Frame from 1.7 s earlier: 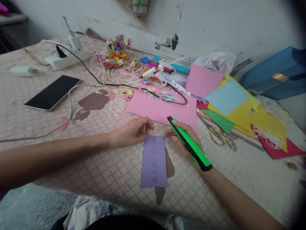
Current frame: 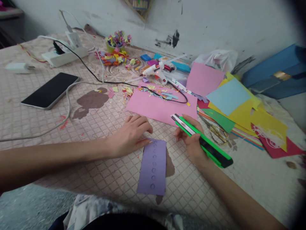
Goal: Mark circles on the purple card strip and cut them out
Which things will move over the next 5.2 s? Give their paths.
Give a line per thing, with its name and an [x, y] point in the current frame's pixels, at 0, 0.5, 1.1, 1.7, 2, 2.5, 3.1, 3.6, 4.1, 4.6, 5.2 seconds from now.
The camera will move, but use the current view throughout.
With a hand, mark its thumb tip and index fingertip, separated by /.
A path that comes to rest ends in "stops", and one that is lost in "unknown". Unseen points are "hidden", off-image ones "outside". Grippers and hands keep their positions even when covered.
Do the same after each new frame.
purple card strip: [153, 166] [155, 166] [154, 170] [154, 168] [154, 168] [153, 168] [153, 170] [153, 175] stops
green utility knife: [202, 141] [201, 139] [193, 138] [193, 140] [192, 140] [192, 142] [194, 146] [196, 154] stops
left hand: [150, 140]/[150, 136] [150, 197]/[171, 177] [146, 192]/[166, 181] [148, 199]/[166, 180] [147, 199]/[166, 179] [147, 198]/[168, 181] [146, 201]/[166, 182] [144, 199]/[165, 185] [144, 202]/[165, 185] [145, 196]/[166, 185] [145, 197]/[163, 187]
right hand: [196, 134]/[183, 117] [178, 130]/[175, 123] [171, 133]/[168, 125] [170, 136]/[167, 128] [170, 136]/[167, 127] [170, 137]/[165, 128] [169, 142]/[167, 134] [166, 151]/[162, 143] [168, 151]/[164, 143] [167, 152]/[162, 146] [166, 153]/[161, 146]

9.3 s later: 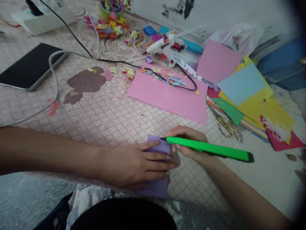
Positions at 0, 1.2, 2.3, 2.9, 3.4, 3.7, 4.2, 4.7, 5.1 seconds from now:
green utility knife: [207, 148] [209, 148] [207, 149] [206, 149] [206, 149] [207, 151] [208, 151] [207, 150] [208, 156]

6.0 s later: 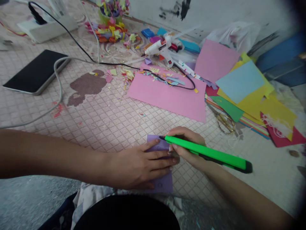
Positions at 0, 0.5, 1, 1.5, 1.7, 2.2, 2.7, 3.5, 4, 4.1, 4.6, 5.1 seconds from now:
left hand: [156, 186]/[172, 172] [155, 186]/[172, 172] [155, 177]/[166, 171] [154, 177]/[166, 171] [155, 177]/[166, 171] [155, 178]/[166, 171] [155, 178]/[167, 171] [155, 177]/[167, 171] [158, 191]/[169, 169] [158, 187]/[166, 171] [156, 190]/[167, 171] [155, 190]/[166, 171]

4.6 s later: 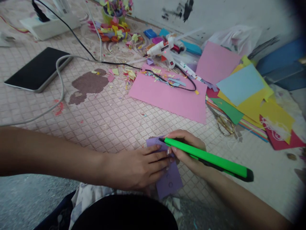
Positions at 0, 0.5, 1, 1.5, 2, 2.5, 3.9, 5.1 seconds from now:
left hand: [156, 191]/[167, 171] [155, 190]/[166, 171] [155, 187]/[166, 171] [155, 187]/[166, 172] [155, 188]/[166, 171] [154, 189]/[167, 172] [158, 187]/[166, 171] [158, 185]/[167, 170]

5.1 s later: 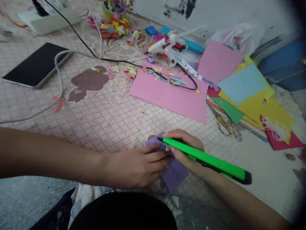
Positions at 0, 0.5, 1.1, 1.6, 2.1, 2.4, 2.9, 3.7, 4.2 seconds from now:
purple card strip: [167, 162] [167, 161] [169, 158] [169, 158] [169, 158] [168, 159] [171, 156] stops
left hand: [158, 183]/[166, 169] [158, 187]/[167, 169] [157, 189]/[168, 168] [156, 188]/[168, 167] [157, 189]/[168, 168] [156, 188]/[168, 168] [158, 183]/[170, 169] [155, 188]/[166, 169] [154, 189]/[165, 169]

